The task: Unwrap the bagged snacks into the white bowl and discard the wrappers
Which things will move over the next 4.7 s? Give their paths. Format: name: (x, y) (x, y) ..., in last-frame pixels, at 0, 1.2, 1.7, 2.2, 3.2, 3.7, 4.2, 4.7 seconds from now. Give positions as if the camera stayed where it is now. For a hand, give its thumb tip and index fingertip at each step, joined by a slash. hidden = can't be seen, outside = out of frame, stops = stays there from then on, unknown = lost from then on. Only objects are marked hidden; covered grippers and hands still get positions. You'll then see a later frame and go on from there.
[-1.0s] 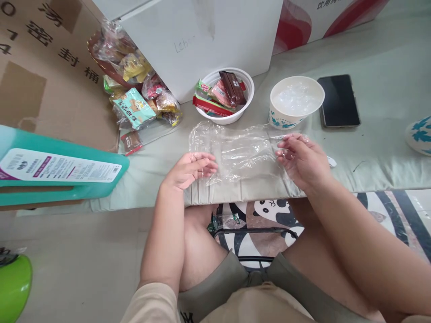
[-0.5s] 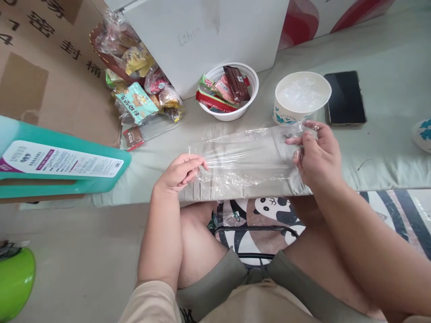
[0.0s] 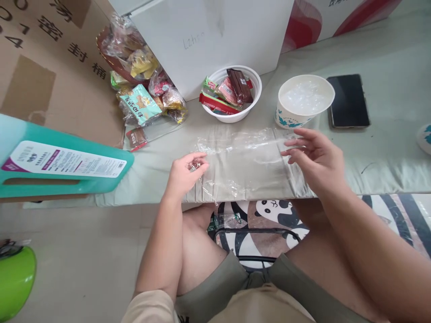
clear plastic wrapper: (241, 163) (240, 178) (255, 152) (254, 169) (252, 167) (261, 157) (253, 116) (305, 101)
left hand: (208, 165)/(205, 153) (232, 159)/(242, 148) (247, 156)/(248, 150) (238, 154)/(236, 163) (228, 151)/(232, 166) (265, 164)/(260, 150) (252, 121)/(240, 130) (301, 94)/(320, 80)
right hand: (289, 148)/(288, 135) (246, 177)/(249, 179) (263, 159)/(262, 156) (280, 148)/(271, 140) (274, 151)/(273, 162) (262, 161)/(269, 163) (275, 147)/(272, 147) (276, 148)/(266, 147)

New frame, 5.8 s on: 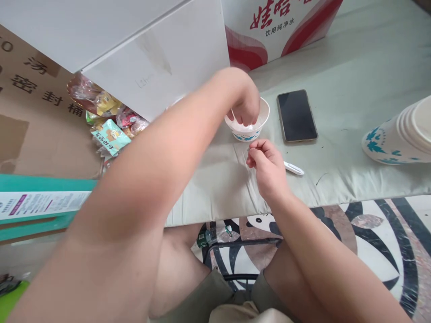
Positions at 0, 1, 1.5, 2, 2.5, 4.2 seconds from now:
mint-green snack packet: (111, 138) (107, 143) (111, 149) (211, 172) (207, 174) (213, 178)
clear plastic wrapper: (108, 142) (107, 147) (114, 157) (209, 169) (210, 175) (225, 176)
small blue snack packet: hidden hidden (129, 158) (167, 166) stops
left hand: (238, 126)/(251, 125) (106, 175)/(113, 188) (97, 182)/(106, 195) (147, 165)/(150, 183) (199, 174)/(205, 161) (175, 169)/(174, 172)
right hand: (251, 152)/(251, 150) (128, 162)/(112, 155) (112, 160)/(98, 153) (208, 177)/(210, 162) (209, 187)/(212, 167) unknown

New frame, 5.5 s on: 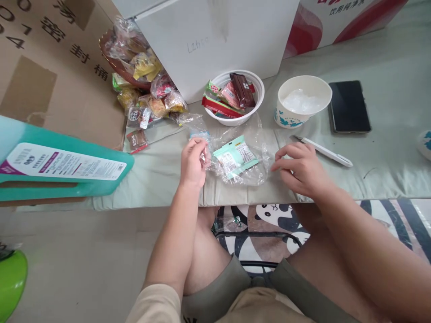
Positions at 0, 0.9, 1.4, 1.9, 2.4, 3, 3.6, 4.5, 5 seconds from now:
mint-green snack packet: (236, 158) (287, 74) (222, 104) (228, 104) stops
clear plastic wrapper: (241, 154) (241, 166) (230, 167) (227, 182) (228, 180) (243, 162) (258, 157) (236, 160) (238, 147)
left hand: (208, 138)/(202, 149) (208, 145)/(202, 154) (201, 150)/(195, 158) (194, 142)/(193, 161) (177, 134)/(179, 152) (197, 143)/(195, 142) (272, 193)/(279, 197) (197, 134)/(198, 144) (189, 137)/(191, 144)
right hand: (280, 167)/(274, 173) (294, 94)/(289, 78) (228, 104)/(213, 82) (251, 160)/(259, 162) (277, 170)/(266, 148) (275, 149)/(280, 158) (288, 135)/(290, 143) (268, 176)/(261, 160) (275, 155)/(282, 152)

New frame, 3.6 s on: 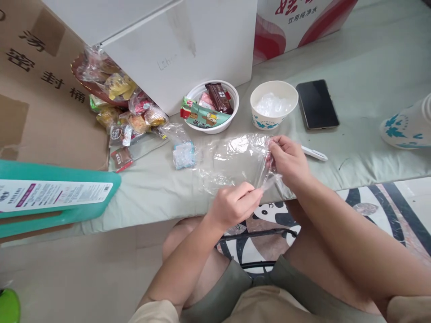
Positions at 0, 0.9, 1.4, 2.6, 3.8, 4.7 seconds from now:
clear plastic wrapper: (239, 163) (218, 169) (218, 157) (226, 160) (228, 181) (233, 171)
left hand: (256, 197)/(263, 200) (176, 149)/(181, 158) (167, 154)/(173, 158) (173, 147)/(175, 159) (195, 153)/(192, 161) (191, 169)/(188, 167)
right hand: (264, 140)/(267, 147) (249, 182)/(244, 165) (253, 161)/(261, 156) (274, 147)/(272, 154) (260, 168)/(252, 176) (269, 153)/(265, 147)

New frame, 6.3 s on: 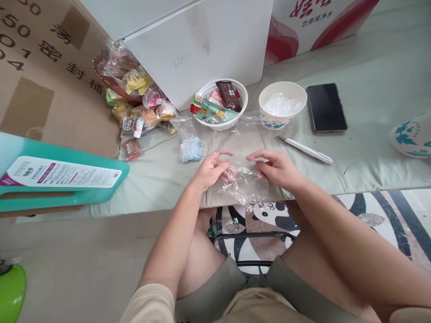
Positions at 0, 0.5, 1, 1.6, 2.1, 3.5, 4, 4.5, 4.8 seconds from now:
clear plastic wrapper: (241, 175) (242, 174) (238, 158) (243, 167) hidden hidden hidden hidden hidden
small blue snack packet: (191, 149) (191, 149) (191, 149) (191, 149) (191, 149) (191, 149) (191, 149) (184, 154) (208, 162)
clear plastic wrapper: (189, 138) (189, 138) (189, 138) (189, 138) (189, 138) (189, 138) (189, 138) (186, 137) (206, 147)
left hand: (234, 164)/(233, 157) (229, 166)/(227, 168) (226, 160)/(214, 138) (235, 163)/(228, 158) unknown
right hand: (251, 166)/(247, 162) (258, 155)/(252, 145) (255, 154)/(265, 131) (258, 153)/(258, 155) (288, 130)/(286, 129) (285, 136)/(281, 136) (247, 154)/(247, 153) (189, 164)/(179, 154) (206, 167)/(201, 166)

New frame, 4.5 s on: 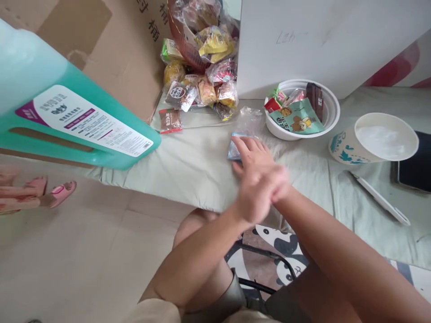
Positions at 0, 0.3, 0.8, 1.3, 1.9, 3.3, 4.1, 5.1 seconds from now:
small blue snack packet: (236, 148) (267, 170) (273, 159) (297, 177) (298, 180) (408, 79) (298, 87) (298, 87)
clear plastic wrapper: (246, 130) (271, 152) (270, 145) (299, 180) (304, 171) (273, 171) (274, 174) (323, 172)
right hand: (237, 162)/(230, 146) (264, 174)/(257, 170) (282, 190)/(284, 194) (318, 179)/(315, 182) (312, 177)/(311, 163) outside/(398, 83) (340, 167)/(331, 149) (403, 197)/(384, 182)

